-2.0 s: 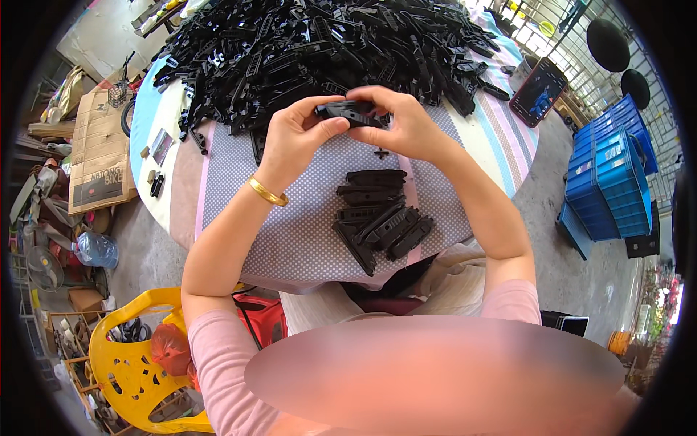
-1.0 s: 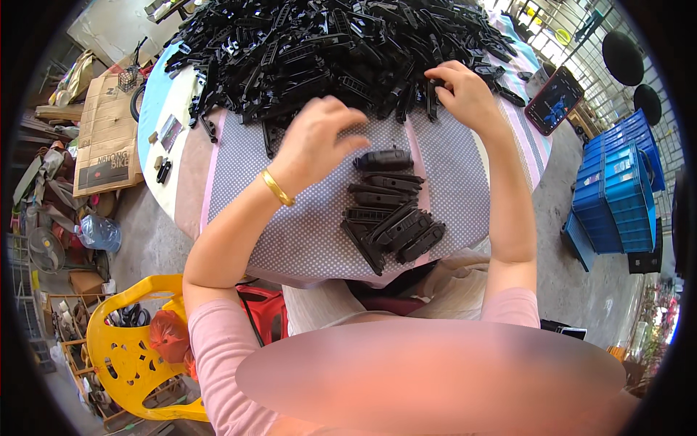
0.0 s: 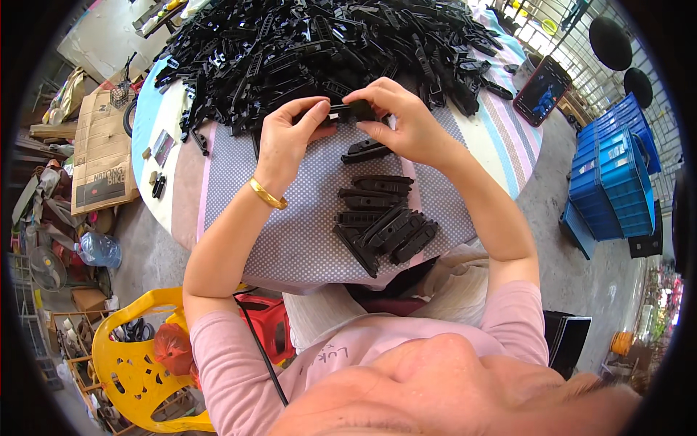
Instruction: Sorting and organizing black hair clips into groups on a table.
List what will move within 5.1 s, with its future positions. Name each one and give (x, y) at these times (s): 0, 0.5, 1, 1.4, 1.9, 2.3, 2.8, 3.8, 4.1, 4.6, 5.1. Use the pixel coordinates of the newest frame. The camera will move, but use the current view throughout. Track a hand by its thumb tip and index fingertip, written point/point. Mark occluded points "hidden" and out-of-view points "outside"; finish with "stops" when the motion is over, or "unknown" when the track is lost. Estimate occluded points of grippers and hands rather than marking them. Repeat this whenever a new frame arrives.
black hair clip: (351, 111) (349, 122) (357, 119) (353, 119) (364, 178) stops
black hair clip: hidden hidden hidden hidden (325, 119) (328, 114) (341, 120) (352, 125) (389, 179) (411, 198) (411, 198)
black hair clip: hidden hidden hidden hidden hidden hidden hidden hidden (306, 146) (324, 128) (347, 134)
left hand: (325, 105)/(327, 100) (328, 108)/(344, 108) (345, 131)/(347, 105) (342, 135)/(346, 106) (319, 130)/(317, 107) (340, 126)/(325, 106) (338, 132)/(339, 106) (345, 142)/(349, 114) (377, 196)/(389, 167) (327, 143)/(317, 124) (347, 146)/(352, 128)
right hand: (364, 129)/(350, 101) (357, 132)/(349, 110) (364, 136)/(356, 91) (365, 136)/(366, 110) (386, 182)/(385, 170) (418, 70)/(431, 58) (364, 119)/(350, 105) (370, 134)/(369, 110) (429, 70)/(445, 68) (428, 84)/(432, 65) (375, 114)/(366, 96)

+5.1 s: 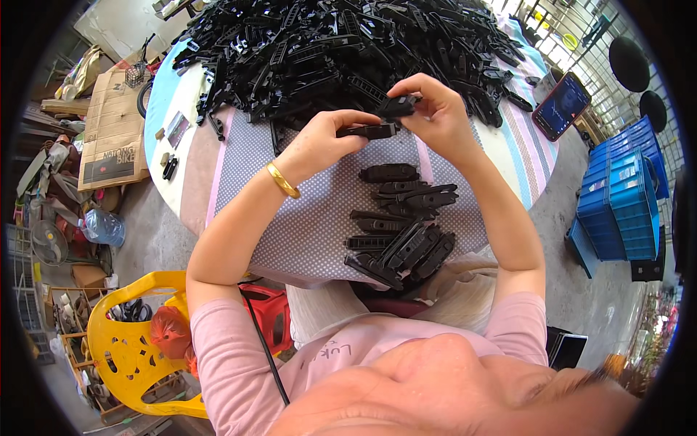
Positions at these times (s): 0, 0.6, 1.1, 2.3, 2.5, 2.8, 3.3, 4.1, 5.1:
black hair clip: (368, 131) (383, 131) (375, 120) (385, 150) (385, 150) (385, 150) (385, 150) (385, 150) hidden
black hair clip: hidden hidden hidden hidden (376, 95) (372, 79) (361, 98) (378, 114) (410, 167)
left hand: (367, 144)/(373, 125) (370, 128)/(377, 133) (361, 134)/(370, 100) (353, 102)/(370, 81) (355, 102)/(367, 88) (364, 103)/(363, 93) (361, 115)/(339, 67) (369, 120)/(357, 97) (391, 179)/(383, 171)
right hand: (398, 113)/(391, 95) (385, 136)/(372, 122) (385, 144)/(379, 114) (463, 94)/(464, 80) (447, 82)/(446, 59) (426, 84)/(423, 69) (376, 109)/(371, 98) (377, 139)/(375, 107) (458, 104)/(463, 91)

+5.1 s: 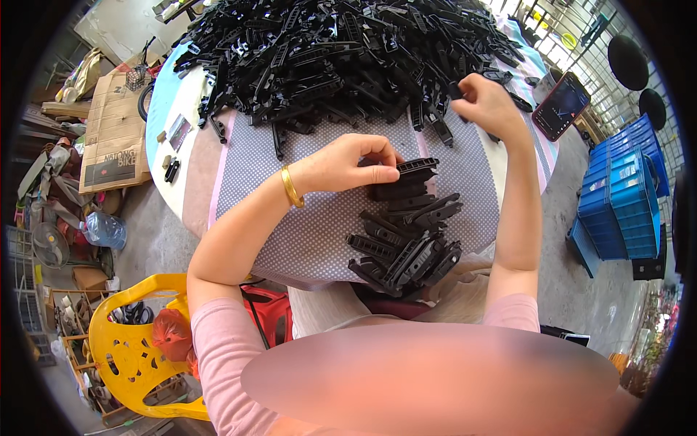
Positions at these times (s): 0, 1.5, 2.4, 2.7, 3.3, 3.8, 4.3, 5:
black hair clip: (412, 168) (391, 177) hidden hidden hidden hidden hidden hidden
black hair clip: (456, 93) (382, 119) (415, 160) (403, 208) stops
black hair clip: hidden hidden hidden (441, 105) (387, 110) (385, 123) (367, 131) (370, 127)
left hand: (392, 180)/(384, 172) (363, 112)/(371, 106) (399, 178)/(405, 160) (339, 121)/(348, 106) (345, 129)/(355, 118) (328, 121)/(338, 111) (357, 109)/(354, 111) (352, 109)/(364, 110)
right hand: (458, 105)/(463, 92) (383, 129)/(372, 109) (432, 89)/(428, 76) (436, 112)/(442, 96) (403, 108)/(385, 96) (392, 127)/(377, 111) (378, 141)/(371, 121) (388, 133)/(385, 117)

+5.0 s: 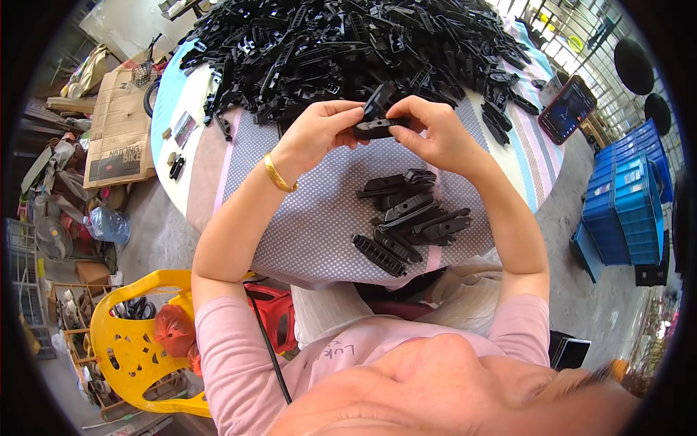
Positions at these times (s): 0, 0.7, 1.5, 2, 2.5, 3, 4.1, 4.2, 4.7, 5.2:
black hair clip: (377, 126) (384, 116) (407, 168) (399, 166) stops
black hair clip: hidden hidden hidden (451, 107) (381, 105) (377, 100) (411, 185) stops
black hair clip: hidden hidden hidden hidden hidden hidden (408, 105) (405, 106) (399, 110) (380, 115)
left hand: (359, 108)/(372, 109) (372, 131)/(370, 109) (394, 169)/(397, 154) (379, 124)/(387, 114) (351, 96)/(349, 82) (371, 109)/(364, 89) (386, 135)/(399, 113) (380, 134)/(395, 112) (385, 126)/(382, 112) (375, 129)/(377, 101)
right hand: (395, 133)/(392, 117) (391, 127)/(398, 98) (490, 123)/(503, 104) (449, 114)/(454, 95) (412, 91)/(405, 80) (393, 106)/(392, 91) (463, 130)/(462, 112) (461, 123)/(463, 107) (434, 82)/(421, 72) (402, 114)/(391, 102)

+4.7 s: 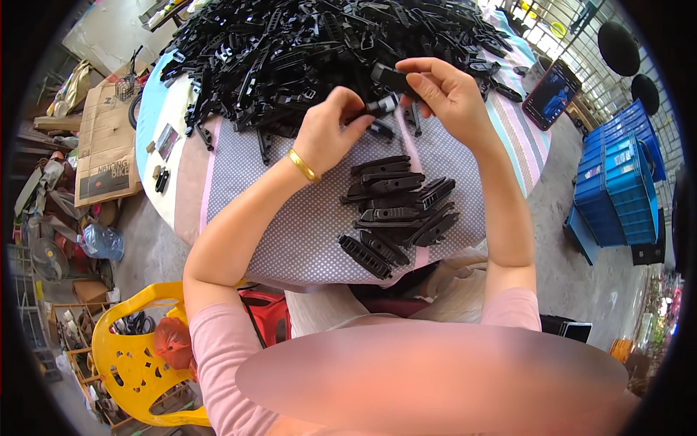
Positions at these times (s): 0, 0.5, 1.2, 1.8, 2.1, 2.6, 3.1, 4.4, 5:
black hair clip: (378, 107) (359, 114) (368, 116) (400, 190) (422, 185) (422, 185) (422, 185) hidden hidden
black hair clip: hidden hidden hidden (439, 93) (432, 87) (371, 105) (355, 103) (442, 182) (442, 182)
left hand: (365, 124)/(361, 110) (354, 128)/(355, 100) (361, 132)/(364, 99) (384, 168)/(398, 158) (364, 135)/(380, 122) (354, 108)/(352, 88) (356, 111)/(353, 93) (336, 129)/(355, 117) (343, 107)/(344, 92)
right hand: (410, 76)/(397, 67) (381, 111)/(369, 100) (381, 135)/(381, 104) (443, 82)/(445, 69) (440, 97)/(443, 86) (385, 104)/(372, 98) (372, 116)/(368, 92) (406, 123)/(417, 130) (403, 102)/(400, 67)

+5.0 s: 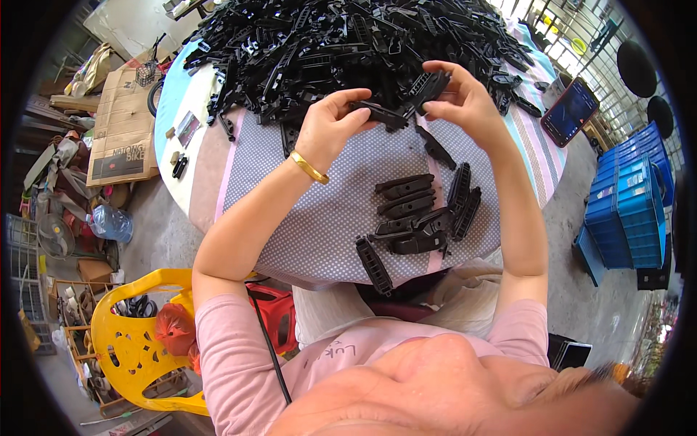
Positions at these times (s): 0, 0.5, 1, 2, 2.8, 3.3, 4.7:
black hair clip: (378, 113) (379, 128) (382, 122) (393, 120) (396, 171) stops
black hair clip: (436, 148) hidden hidden hidden (440, 154) (400, 90) (423, 155)
left hand: (367, 109)/(368, 94) (366, 101)/(381, 104) (383, 128)/(378, 109) (384, 135)/(388, 106) (421, 151)/(435, 140) (410, 110)/(395, 78) (423, 159)/(429, 145)
right hand: (426, 108)/(425, 74) (393, 143)/(391, 120) (394, 134)/(394, 119) (393, 141)/(395, 120) (448, 87)/(458, 73) (416, 100)/(413, 78) (474, 71)/(477, 69)

